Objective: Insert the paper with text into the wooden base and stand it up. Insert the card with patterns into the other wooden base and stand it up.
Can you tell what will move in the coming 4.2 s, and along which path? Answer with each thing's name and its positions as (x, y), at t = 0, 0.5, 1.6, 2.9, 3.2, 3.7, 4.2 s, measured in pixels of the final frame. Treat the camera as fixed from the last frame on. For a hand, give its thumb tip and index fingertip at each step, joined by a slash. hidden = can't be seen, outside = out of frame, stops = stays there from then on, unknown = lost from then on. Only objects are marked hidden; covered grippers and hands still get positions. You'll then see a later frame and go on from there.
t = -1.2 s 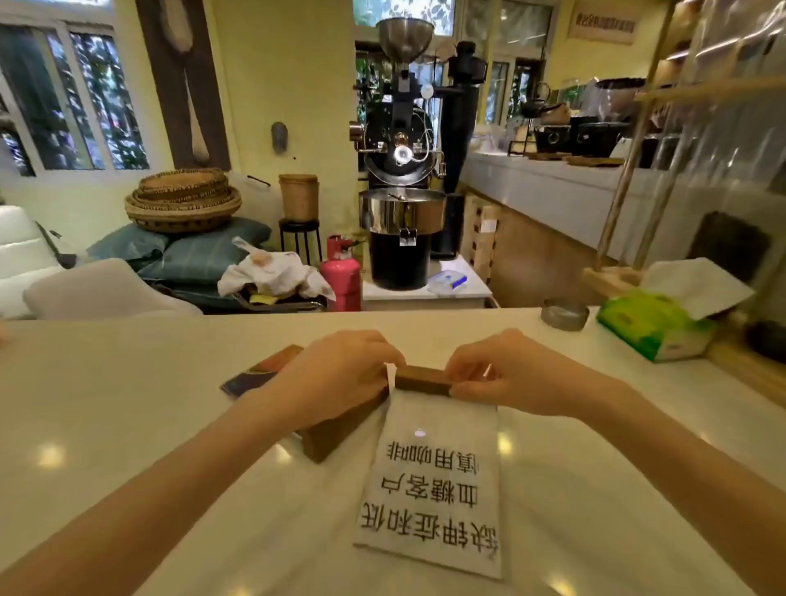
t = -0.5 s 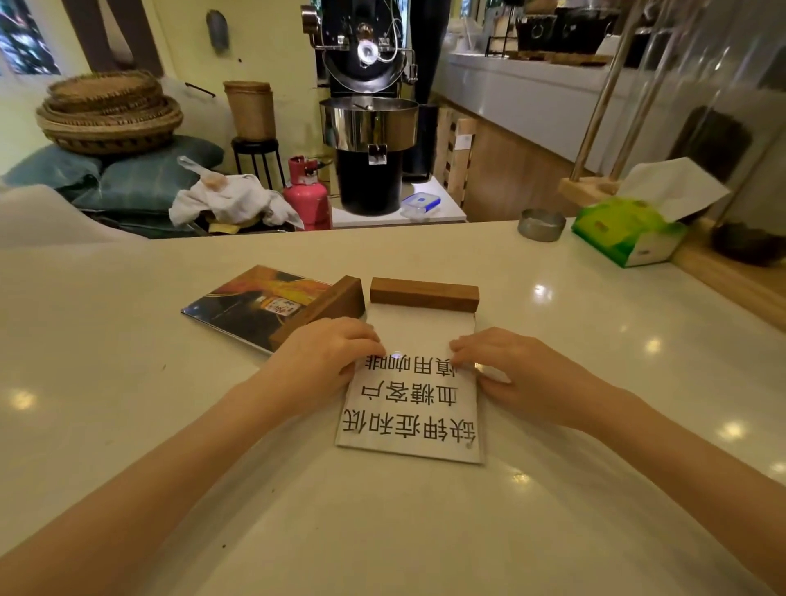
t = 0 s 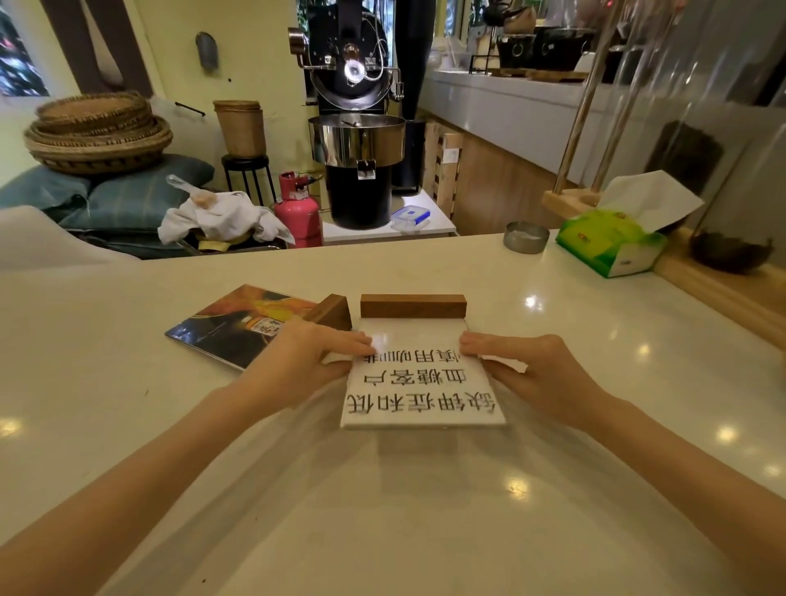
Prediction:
white text sign with wooden base: (418, 362) (416, 258) (420, 248) stops
colorful picture sign with wooden base: (258, 327) (258, 327) (258, 327) (246, 294) (263, 286) (289, 295) (289, 298)
left hand: (356, 366)/(376, 341) (371, 259)/(370, 245) (275, 279)/(277, 283) (224, 336)/(198, 321) (244, 338)/(217, 314) (262, 351)/(246, 332) (289, 352)/(265, 318)
right hand: (480, 365)/(461, 335) (466, 265)/(464, 255) (373, 276)/(373, 274) (283, 286)/(288, 266) (303, 286)/(308, 263) (324, 296)/(331, 274) (391, 320)/(386, 309)

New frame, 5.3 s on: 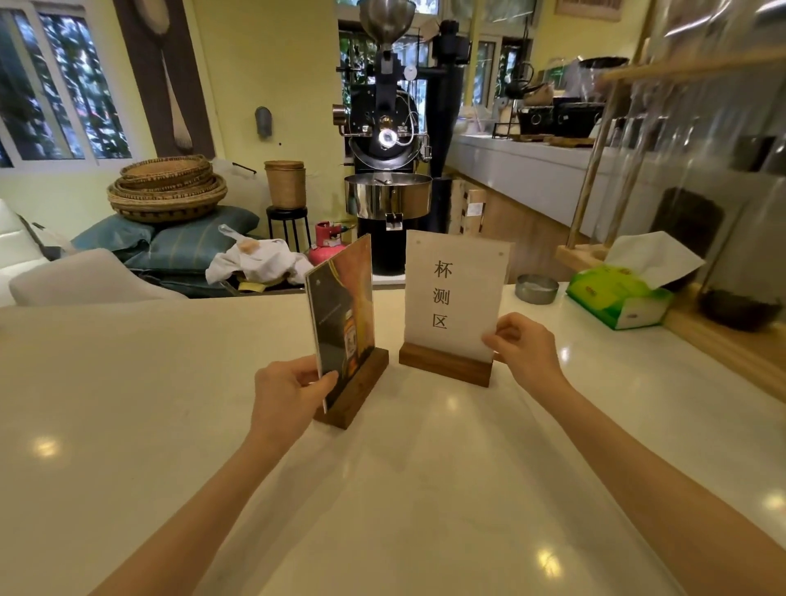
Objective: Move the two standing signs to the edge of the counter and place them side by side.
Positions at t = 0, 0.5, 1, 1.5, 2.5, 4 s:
white text sign with wooden base: (452, 306) (623, 315) (743, 308) outside outside outside
colorful picture sign with wooden base: (345, 329) (516, 316) (662, 302) (720, 304) (714, 313) (725, 318)
left hand: (333, 370)/(337, 357) (519, 349)/(528, 348) (683, 355)/(670, 335) (759, 359)/(718, 322) (733, 401)/(700, 360) (739, 405)/(704, 358)
right hand: (484, 336)/(489, 334) (643, 359)/(655, 359) (752, 354)/(768, 359) outside (761, 333)/(757, 334) (763, 344)/(782, 318)

